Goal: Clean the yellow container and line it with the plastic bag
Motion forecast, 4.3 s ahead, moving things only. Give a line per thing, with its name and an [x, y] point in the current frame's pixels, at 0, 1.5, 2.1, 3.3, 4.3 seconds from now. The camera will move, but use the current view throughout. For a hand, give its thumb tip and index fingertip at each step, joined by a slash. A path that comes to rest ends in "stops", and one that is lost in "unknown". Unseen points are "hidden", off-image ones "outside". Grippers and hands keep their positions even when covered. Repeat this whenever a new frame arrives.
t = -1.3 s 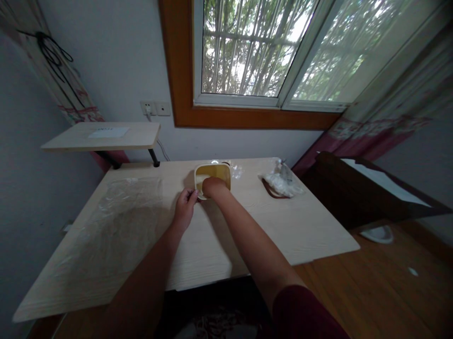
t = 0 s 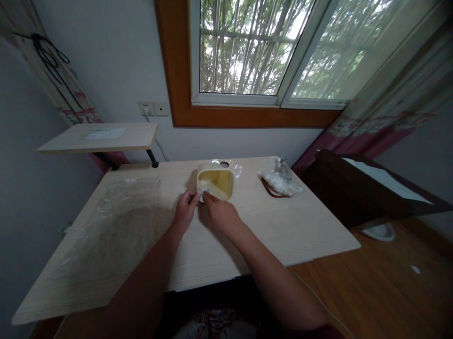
small white wipe: [202, 195] [210, 190] [210, 190] [209, 191] [201, 193]
right hand: [210, 207]/[204, 194] [219, 202]/[212, 191] [216, 206]/[210, 193] [214, 205]/[209, 193] [207, 209]/[203, 194]

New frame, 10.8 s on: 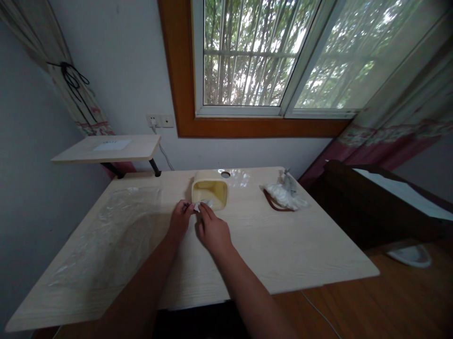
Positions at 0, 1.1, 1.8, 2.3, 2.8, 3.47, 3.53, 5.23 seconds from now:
yellow plastic container: [210, 192] [206, 189] [206, 187] [197, 193] [203, 190] [207, 191] stops
small white wipe: [200, 205] [208, 203] [215, 197] [211, 193] [216, 191] [211, 201] [210, 200] hidden
left hand: [195, 204]/[191, 206] [193, 204]/[193, 207] [186, 201]/[183, 201] [179, 200]/[177, 200] [187, 201]/[185, 203] [192, 202]/[189, 204] stops
right hand: [203, 223]/[200, 206] [211, 214]/[206, 204] [219, 204]/[214, 199] [215, 200]/[211, 198] [218, 202]/[211, 195] [210, 213]/[208, 211] [209, 212]/[207, 210] unknown

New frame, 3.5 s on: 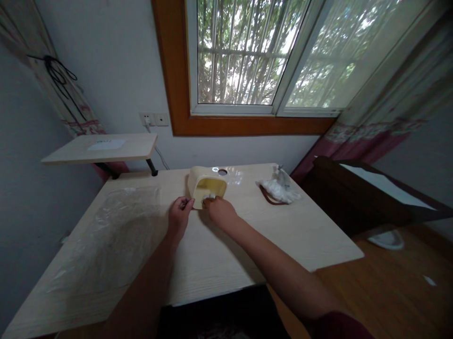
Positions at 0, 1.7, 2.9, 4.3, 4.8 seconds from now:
small white wipe: [210, 197] hidden [193, 201] [196, 191] hidden

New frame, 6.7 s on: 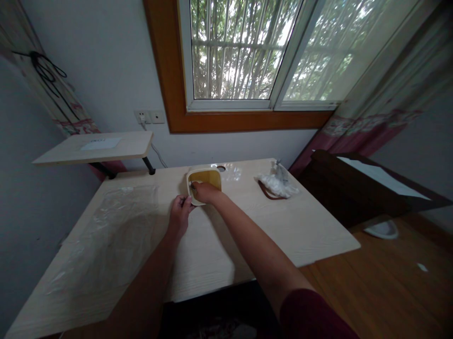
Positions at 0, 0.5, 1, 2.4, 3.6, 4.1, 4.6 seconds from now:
small white wipe: [193, 187] [194, 199] [209, 196] [197, 200] [195, 195] [197, 192] hidden
right hand: [193, 194]/[193, 188] [201, 207]/[198, 201] [217, 209]/[211, 200] [205, 210]/[201, 199] [198, 200]/[200, 199] [200, 194]/[203, 193] [202, 194]/[205, 191]

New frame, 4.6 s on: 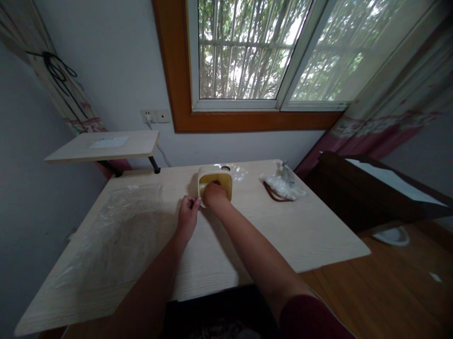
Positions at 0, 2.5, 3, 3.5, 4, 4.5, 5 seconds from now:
yellow plastic container: [214, 187] [207, 187] [206, 187] [205, 186] [207, 187] [213, 189] [212, 188]
small white wipe: hidden [193, 185] [191, 188] [190, 185] [197, 197] [215, 196] [207, 198]
right hand: [207, 193]/[210, 191] [204, 200]/[194, 184] [203, 203]/[191, 188] [201, 202]/[190, 186] [207, 209]/[199, 204] [222, 206]/[218, 202] [213, 212]/[208, 200]

